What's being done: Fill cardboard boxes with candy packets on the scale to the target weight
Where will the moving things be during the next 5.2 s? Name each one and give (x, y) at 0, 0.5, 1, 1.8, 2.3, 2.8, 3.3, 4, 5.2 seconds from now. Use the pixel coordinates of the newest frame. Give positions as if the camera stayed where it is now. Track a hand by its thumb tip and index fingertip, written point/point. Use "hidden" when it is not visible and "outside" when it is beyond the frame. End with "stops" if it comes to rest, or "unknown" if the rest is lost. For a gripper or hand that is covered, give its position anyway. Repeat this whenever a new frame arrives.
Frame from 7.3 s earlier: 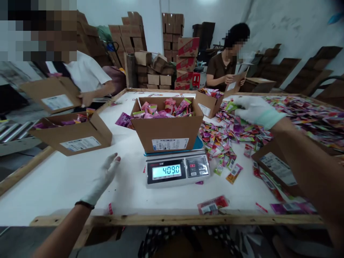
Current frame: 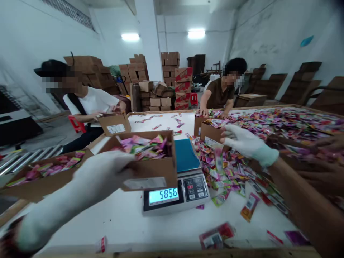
open cardboard box of candy: hidden (64, 189) (74, 164) (79, 166) stops
open cardboard box of candy: (216, 135) (216, 135) (201, 138) (164, 146) stops

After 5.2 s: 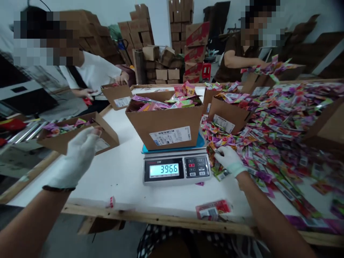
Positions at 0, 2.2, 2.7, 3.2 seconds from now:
right hand: (216, 155)/(217, 156) (231, 123)/(239, 110) (228, 152)/(230, 146) (225, 152)/(227, 146)

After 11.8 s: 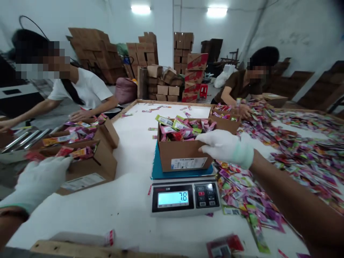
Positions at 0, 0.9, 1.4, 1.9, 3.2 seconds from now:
right hand: (201, 148)/(197, 147) (188, 131)/(189, 126) (219, 99)/(222, 98) (255, 115)/(257, 110) (247, 122)/(245, 116)

